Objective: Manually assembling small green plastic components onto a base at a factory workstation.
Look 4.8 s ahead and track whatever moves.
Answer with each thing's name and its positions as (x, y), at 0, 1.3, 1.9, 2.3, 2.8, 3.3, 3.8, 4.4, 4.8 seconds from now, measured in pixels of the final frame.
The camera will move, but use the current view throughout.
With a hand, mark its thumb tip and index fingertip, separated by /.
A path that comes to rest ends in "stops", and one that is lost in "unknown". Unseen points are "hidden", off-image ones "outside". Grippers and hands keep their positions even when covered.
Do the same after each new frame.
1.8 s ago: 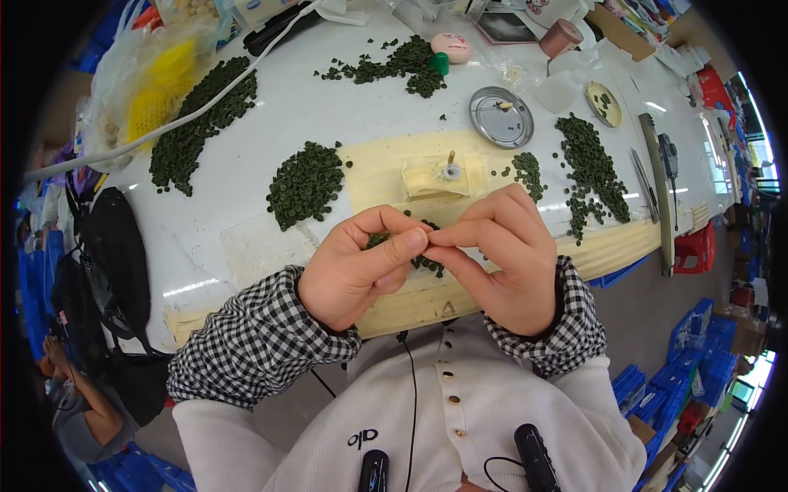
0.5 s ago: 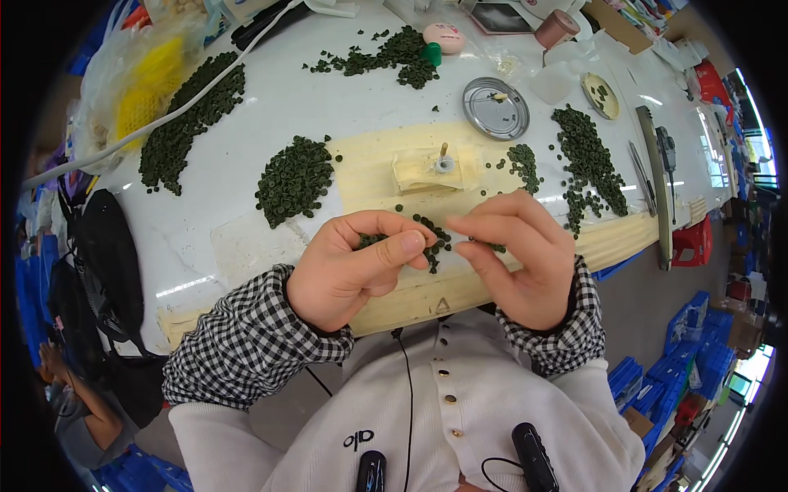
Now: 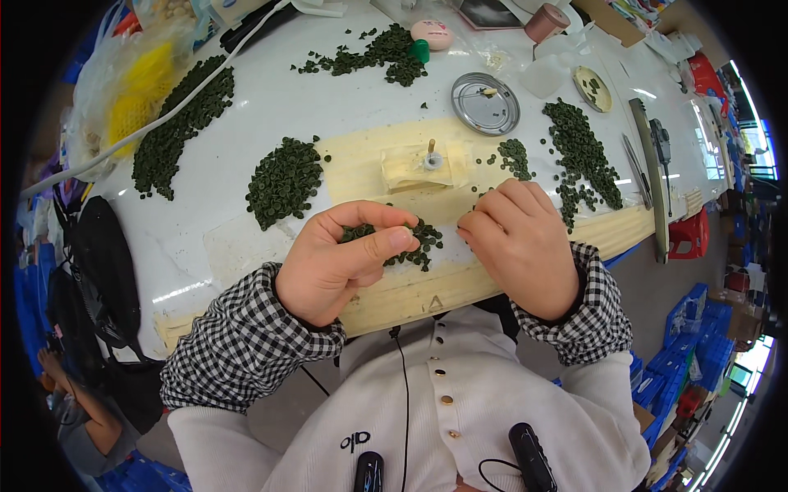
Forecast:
small green plastic disc: hidden hidden hidden hidden hidden (481, 221) (447, 234) (418, 251) (428, 277)
right hand: (479, 238)/(486, 232) (482, 227)/(484, 216) (504, 231)/(497, 217) (494, 223)/(498, 213) (494, 227)/(496, 218) (493, 232)/(486, 212) (464, 245)/(449, 221) (437, 257)/(427, 238) (440, 282)/(431, 268)

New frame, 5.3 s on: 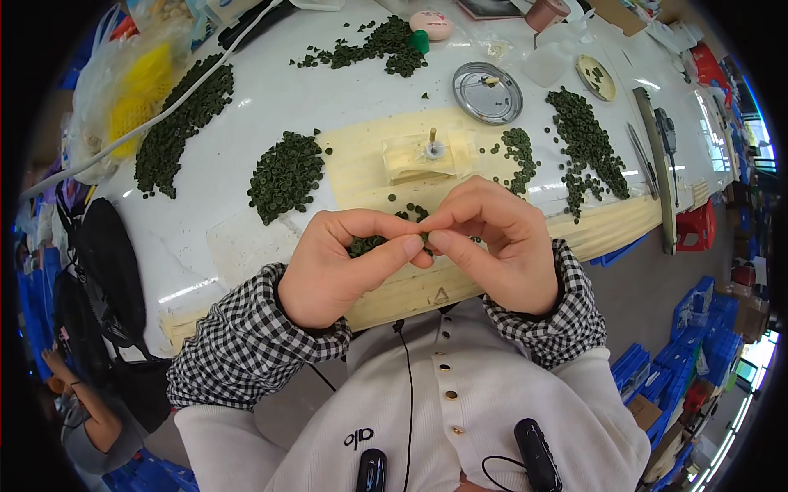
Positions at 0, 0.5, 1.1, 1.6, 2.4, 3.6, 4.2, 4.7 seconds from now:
small green plastic disc: hidden hidden hidden hidden hidden (430, 240) (455, 231) (445, 230)
left hand: (412, 244)/(426, 245) (412, 242)/(417, 242) (410, 239)/(419, 243) (411, 240)/(419, 239) (397, 221)/(403, 232) (400, 241)/(427, 246) (393, 233)/(404, 229) (388, 219)/(408, 205)
right hand: (443, 241)/(432, 226) (441, 241)/(431, 227) (444, 237)/(429, 221) (442, 238)/(430, 224) (484, 228)/(485, 216) (443, 245)/(454, 234) (479, 245)/(478, 232) (471, 264)/(479, 259)

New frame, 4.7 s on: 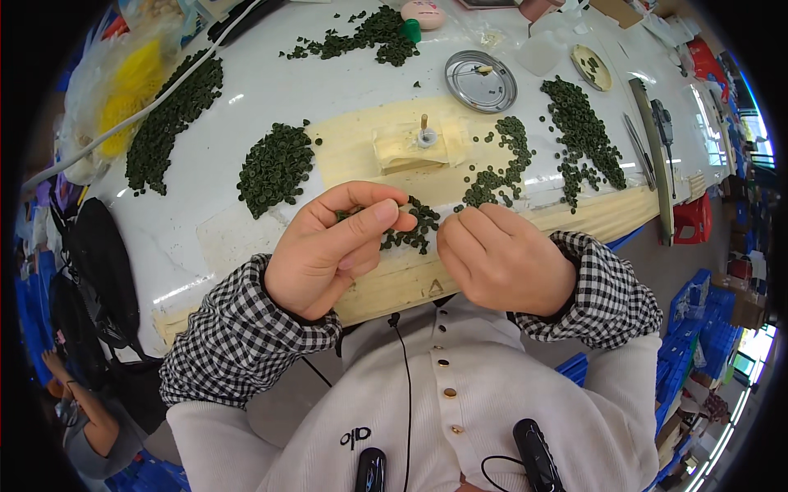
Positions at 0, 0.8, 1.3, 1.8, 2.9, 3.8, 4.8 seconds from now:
small green plastic disc: (438, 219) (418, 219) (414, 228) (431, 279) (421, 236) hidden hidden
left hand: (378, 208)/(400, 194) (395, 229)/(408, 212) (396, 233)/(408, 219) (411, 275)/(429, 263) (408, 248)/(408, 243) (377, 205)/(393, 211) (382, 210)/(415, 206)
right hand: (466, 255)/(474, 250) (434, 226)/(441, 212) (428, 238)/(430, 224) (438, 284)/(439, 262) (436, 239)/(427, 227) (497, 201)/(496, 189) (478, 228)/(482, 215)

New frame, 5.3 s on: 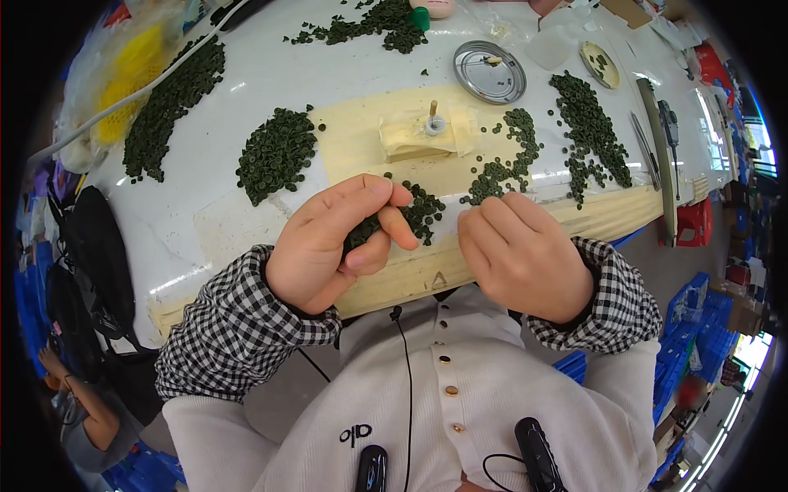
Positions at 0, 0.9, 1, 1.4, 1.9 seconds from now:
small green plastic disc: hidden (455, 213) (449, 217) (429, 218) (424, 228)
left hand: (376, 185)/(407, 201) (387, 196)/(410, 203) (391, 199)/(414, 203) (384, 198)/(408, 202) (379, 193)/(395, 193)
right hand: (486, 251)/(492, 241) (476, 220)/(480, 215) (466, 227)/(466, 216) (443, 226)/(440, 212) (434, 236)/(430, 216)

